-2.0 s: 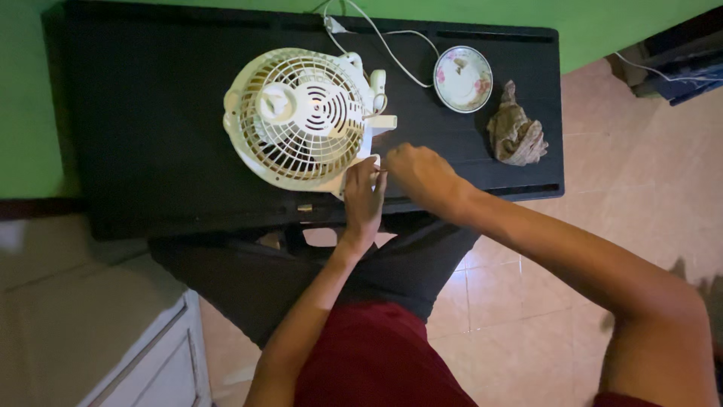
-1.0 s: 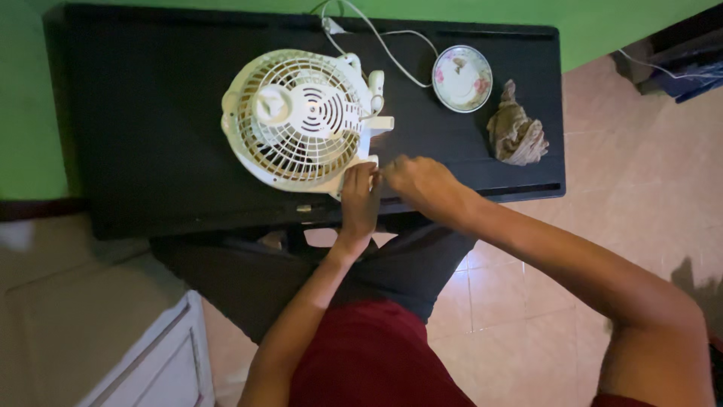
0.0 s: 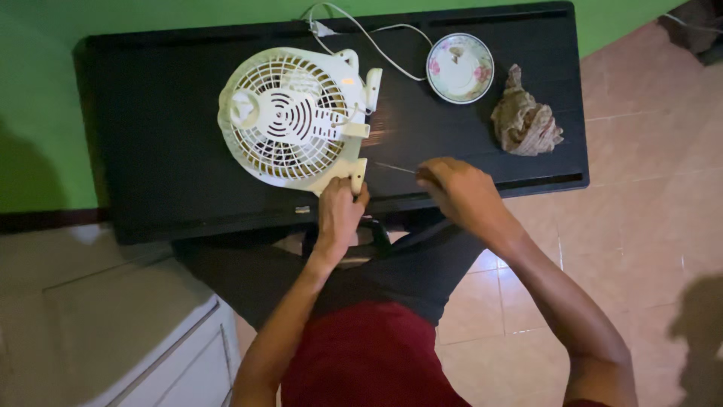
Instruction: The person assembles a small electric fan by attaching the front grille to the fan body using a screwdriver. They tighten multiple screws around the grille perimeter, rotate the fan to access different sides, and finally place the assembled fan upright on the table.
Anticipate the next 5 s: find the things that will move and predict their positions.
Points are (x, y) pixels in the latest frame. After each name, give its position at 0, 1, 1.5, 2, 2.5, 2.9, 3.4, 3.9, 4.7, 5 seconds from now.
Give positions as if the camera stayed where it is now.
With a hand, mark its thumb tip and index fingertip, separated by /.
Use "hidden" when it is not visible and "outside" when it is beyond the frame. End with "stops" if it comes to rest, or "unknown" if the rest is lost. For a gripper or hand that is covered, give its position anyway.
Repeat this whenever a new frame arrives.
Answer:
screwdriver with brown handle: (413, 173) (356, 158) (358, 158) (360, 159) (362, 159) (362, 101) (340, 111) (474, 61) (465, 53) (473, 62)
left hand: (363, 186)/(353, 190) (355, 197)/(345, 187) (355, 194)/(345, 190) (355, 195)/(345, 185) (338, 203)/(327, 190) (332, 202)/(323, 193) (322, 199)/(315, 188) (283, 212)/(274, 192) (265, 201)/(262, 186) (267, 204)/(263, 187)
right hand: (422, 184)/(423, 173) (363, 194)/(366, 187) (361, 191)/(364, 190) (356, 187)/(363, 183) (356, 201)/(358, 194) (383, 145)/(363, 126) (339, 153)/(337, 129) (462, 80)/(463, 69) (459, 73)/(459, 70) (471, 80)/(466, 74)

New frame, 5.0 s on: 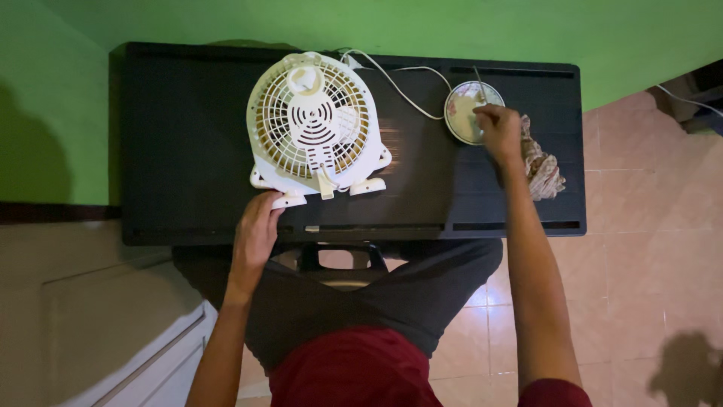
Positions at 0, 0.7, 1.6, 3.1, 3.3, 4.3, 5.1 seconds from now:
screwdriver with brown handle: (485, 99) (388, 158) (386, 157) (374, 178) (375, 178) hidden (373, 182)
left hand: (280, 210)/(279, 194) (299, 146)/(274, 124) (328, 105)/(306, 79) (328, 106)/(307, 82) (328, 105)/(307, 82) (334, 126)/(327, 108) (375, 186)/(374, 189)
right hand: (482, 116)/(478, 109) (374, 183)/(371, 180) (375, 178)/(372, 173) (393, 188)/(392, 184) (394, 186)/(390, 181) (377, 194)/(376, 191) (390, 203)/(378, 189)

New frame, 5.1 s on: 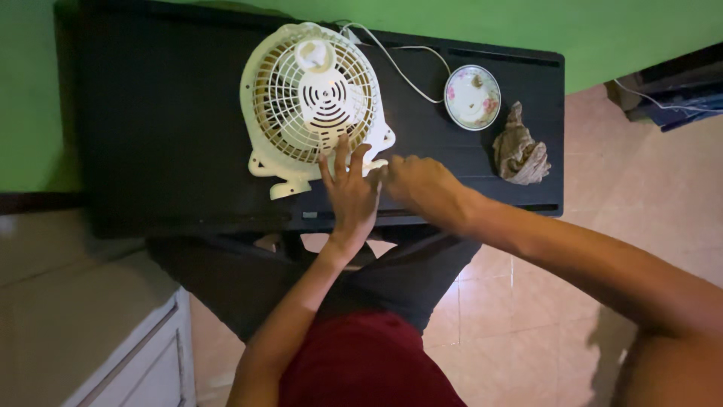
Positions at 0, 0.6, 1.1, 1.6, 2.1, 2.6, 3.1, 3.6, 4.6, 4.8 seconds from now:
left hand: (382, 172)/(381, 175) (381, 176)/(382, 162) (380, 169)/(380, 169) (385, 170)/(381, 168) (380, 174)/(381, 164) (379, 170)/(378, 169) (379, 168)/(384, 158) (360, 74)/(344, 42) (365, 80)/(344, 40) (364, 82)/(342, 41)
right hand: (404, 190)/(391, 176) (399, 186)/(382, 178) (395, 184)/(385, 171) (403, 183)/(399, 175) (404, 186)/(387, 177) (405, 183)/(393, 172) (407, 186)/(395, 172) (396, 172)/(394, 168) (402, 173)/(405, 172) (407, 180)/(400, 174)

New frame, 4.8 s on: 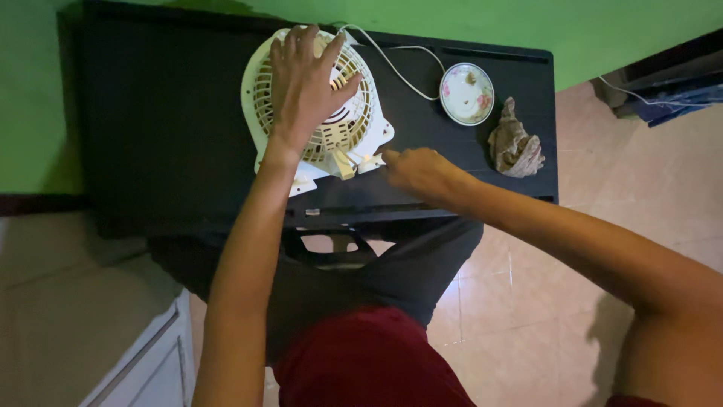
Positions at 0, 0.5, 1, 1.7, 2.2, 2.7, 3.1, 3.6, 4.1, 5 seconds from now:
screwdriver with brown handle: (387, 164) (390, 163) (391, 168) (389, 168) (391, 170) (390, 168) (393, 173) (390, 172) (391, 165) (402, 160)
right hand: (403, 175)/(396, 169) (391, 171)/(389, 163) (419, 185)/(425, 188) (405, 183)/(403, 178) (399, 186)/(398, 185) (408, 187)/(403, 180) (403, 194)/(404, 191) (401, 197)/(403, 199) (394, 172)/(387, 164) (397, 164)/(403, 167)

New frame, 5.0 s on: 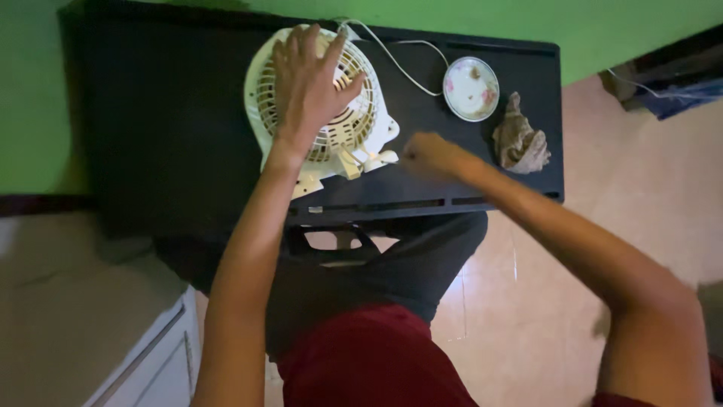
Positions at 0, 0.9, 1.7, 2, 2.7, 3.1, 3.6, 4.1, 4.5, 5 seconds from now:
small white electric fan: (319, 106) (330, 111) (340, 109) (334, 111) (335, 105) (323, 104) (313, 103) (312, 103) (313, 102) (318, 102)
screwdriver with brown handle: (407, 155) (436, 149) (436, 149) (436, 149) (436, 149) (432, 144) (417, 169) (397, 172) (378, 176) (377, 181)
left hand: (364, 76)/(339, 30) (367, 72)/(339, 43) (386, 93)/(370, 65) (405, 171)/(407, 152) (383, 169)/(391, 145) (361, 195)/(359, 183) (373, 124)/(346, 50) (379, 124)/(354, 54) stops
right hand: (402, 159)/(408, 162) (387, 177)/(388, 156) (392, 164)/(390, 149) (392, 166)/(388, 152) (395, 168)/(390, 149) (437, 155)/(448, 143) (438, 173)/(428, 161) (419, 180)/(400, 164) (392, 190)/(391, 184) (388, 196)/(387, 192)

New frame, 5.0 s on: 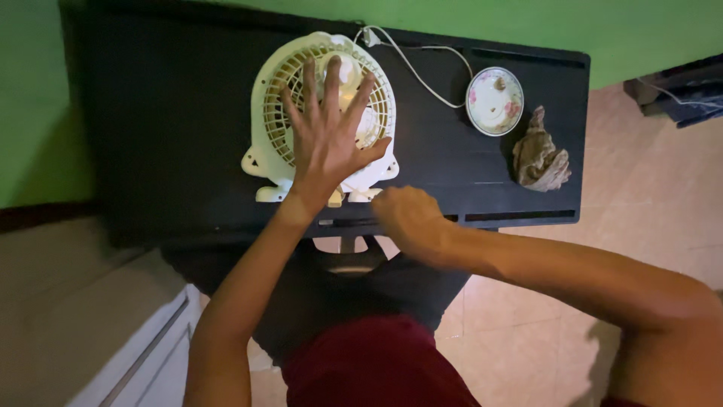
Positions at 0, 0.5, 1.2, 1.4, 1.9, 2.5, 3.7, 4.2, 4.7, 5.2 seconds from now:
right hand: (390, 220)/(388, 216) (392, 229)/(395, 226) (406, 225)/(408, 222) (401, 231)/(400, 224) (402, 217)/(399, 214) (394, 217)/(390, 208) (399, 224)/(400, 218) (393, 219)/(388, 209) (393, 221)/(390, 210) (403, 221)/(407, 218)

